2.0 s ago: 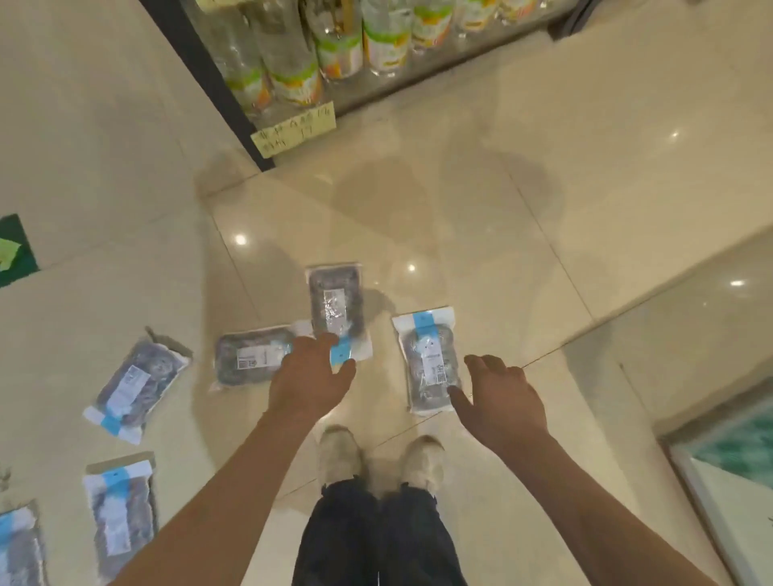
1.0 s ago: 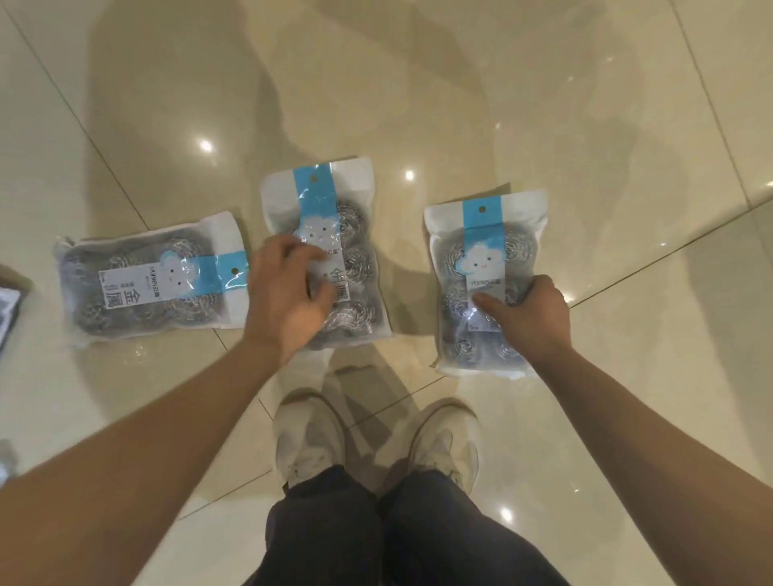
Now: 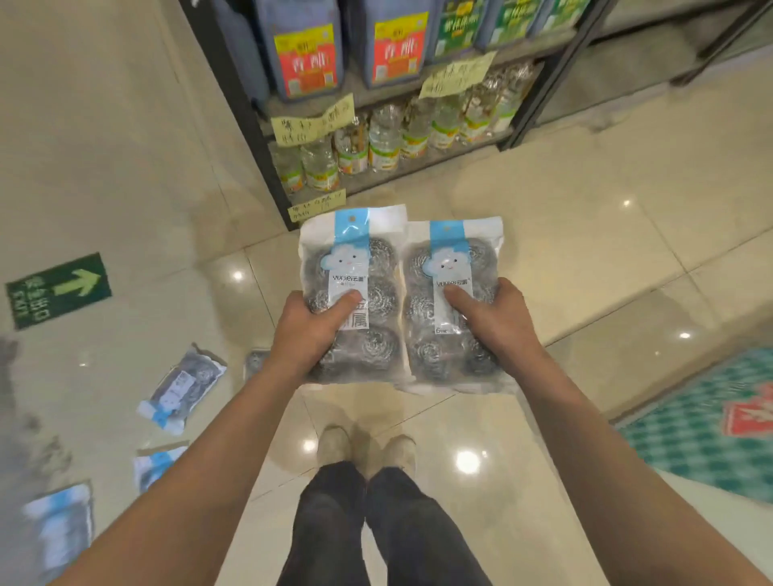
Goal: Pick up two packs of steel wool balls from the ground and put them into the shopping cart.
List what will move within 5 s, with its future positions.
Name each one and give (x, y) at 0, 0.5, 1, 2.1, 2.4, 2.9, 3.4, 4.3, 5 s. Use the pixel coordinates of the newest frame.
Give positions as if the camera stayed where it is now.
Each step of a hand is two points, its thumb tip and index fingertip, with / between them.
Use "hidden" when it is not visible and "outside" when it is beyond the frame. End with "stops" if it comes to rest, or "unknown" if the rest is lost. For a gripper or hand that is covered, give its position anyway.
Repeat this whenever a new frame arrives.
pack of steel wool balls: (353, 296) (415, 244) outside hidden hidden hidden hidden hidden hidden
pack of steel wool balls: (453, 304) (675, 296) outside hidden hidden hidden hidden hidden hidden
left hand: (356, 290)/(332, 294) (438, 236)/(353, 209) outside unknown
right hand: (450, 284)/(469, 283) (725, 240)/(704, 247) outside unknown

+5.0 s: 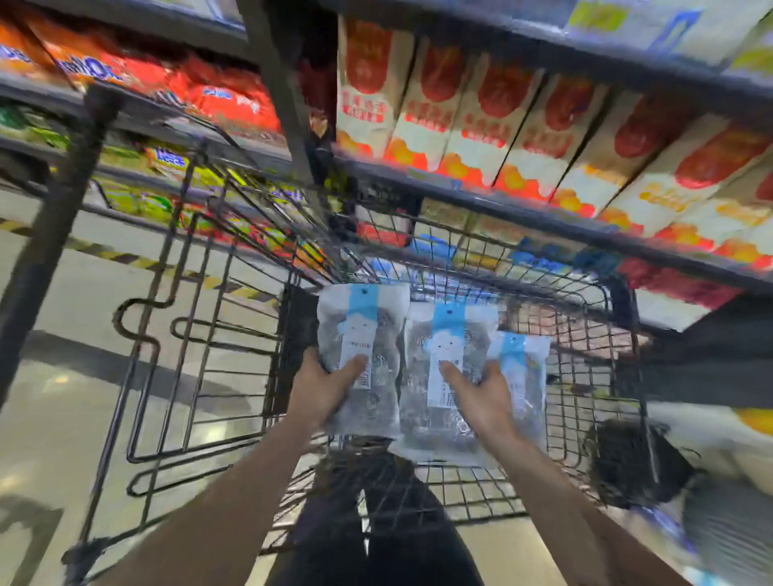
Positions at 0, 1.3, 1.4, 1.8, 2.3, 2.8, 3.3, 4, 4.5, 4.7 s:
pack of steel wool balls: (361, 359) (364, 353) (360, 359) (352, 455) hidden hidden hidden hidden hidden hidden
pack of steel wool balls: (446, 381) (432, 365) (428, 371) (450, 450) hidden hidden hidden hidden hidden hidden
left hand: (364, 355)/(336, 359) (363, 365)/(351, 343) (355, 353)/(344, 334) (438, 369)/(435, 309) outside unknown
right hand: (443, 359)/(464, 365) (437, 364)/(458, 345) (442, 362)/(466, 341) (537, 431)/(579, 396) outside unknown

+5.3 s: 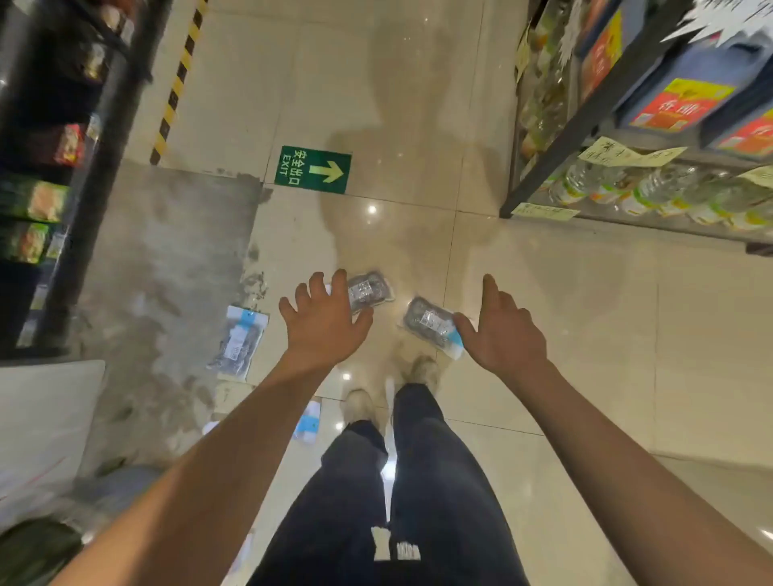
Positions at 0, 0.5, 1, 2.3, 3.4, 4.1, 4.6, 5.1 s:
pack of steel wool balls: (365, 291) (365, 291) (363, 298) (365, 231) (760, 145) outside outside outside
pack of steel wool balls: (435, 326) (435, 326) (437, 313) (458, 218) outside outside outside outside
left hand: (366, 308)/(337, 274) (379, 294)/(367, 280) (381, 311)/(375, 310) (363, 212)/(346, 220) outside outside outside unknown
right hand: (457, 310)/(489, 274) (421, 315)/(436, 301) (414, 323)/(417, 324) (463, 208)/(484, 213) outside outside outside outside

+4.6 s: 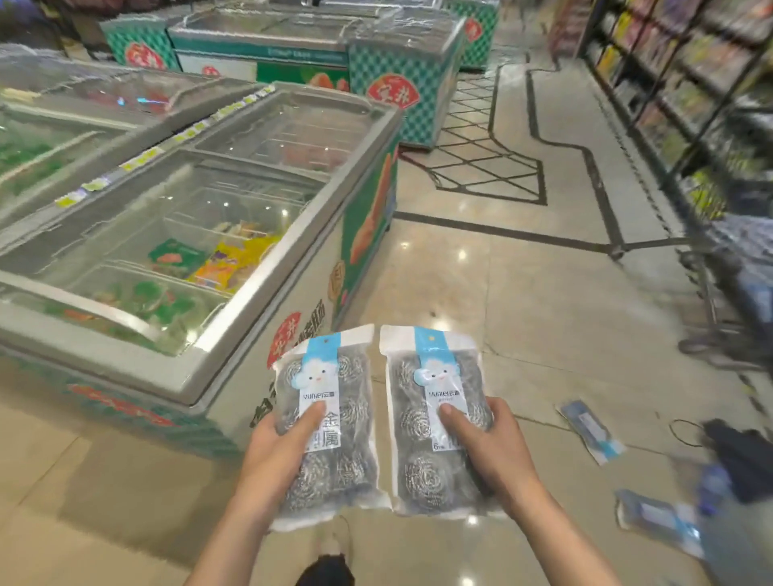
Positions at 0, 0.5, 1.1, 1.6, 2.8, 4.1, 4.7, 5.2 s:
pack of steel wool balls: (324, 425) (405, 270) (530, 195) (613, 160) outside outside outside hidden
pack of steel wool balls: (437, 420) (489, 296) (592, 210) (670, 173) outside outside outside hidden
left hand: (325, 401)/(314, 408) (411, 246)/(400, 258) (538, 184)/(523, 200) (615, 159)/(605, 168) outside outside outside outside
right hand: (442, 409)/(464, 404) (496, 288)/(513, 293) (600, 202)/(612, 214) (678, 178)/(688, 185) outside outside outside outside

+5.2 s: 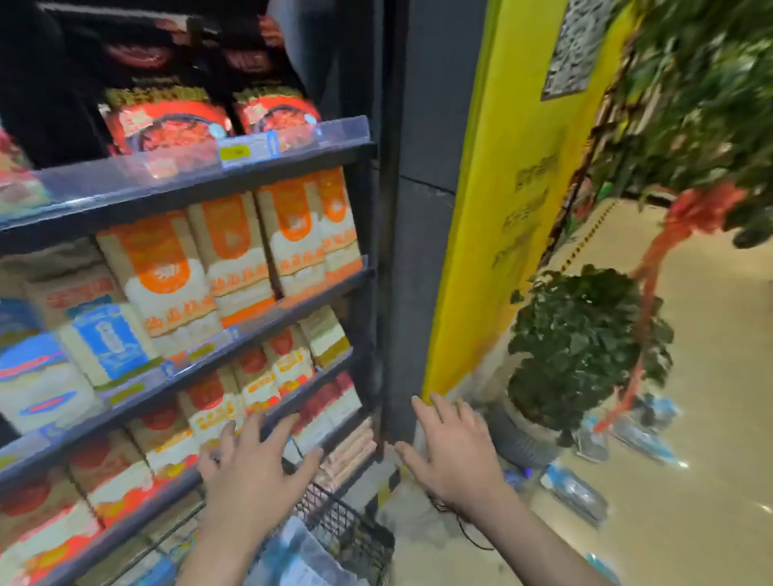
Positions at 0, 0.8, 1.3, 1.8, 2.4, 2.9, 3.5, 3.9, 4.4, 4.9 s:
pack of steel wool balls: (658, 412) (658, 412) (658, 412) (658, 412) (658, 412) (658, 412) (658, 412) (658, 412) (684, 426) (696, 437)
left hand: (321, 452)/(300, 423) outside/(743, 524) outside outside outside outside (742, 341)/(722, 338) (674, 430)/(662, 423) (661, 447)/(636, 431) (654, 441)/(639, 432)
right hand: (400, 445)/(416, 403) outside outside outside outside outside (763, 354)/(758, 353) (685, 425)/(678, 419) (682, 433)/(688, 440) (695, 437)/(706, 447)

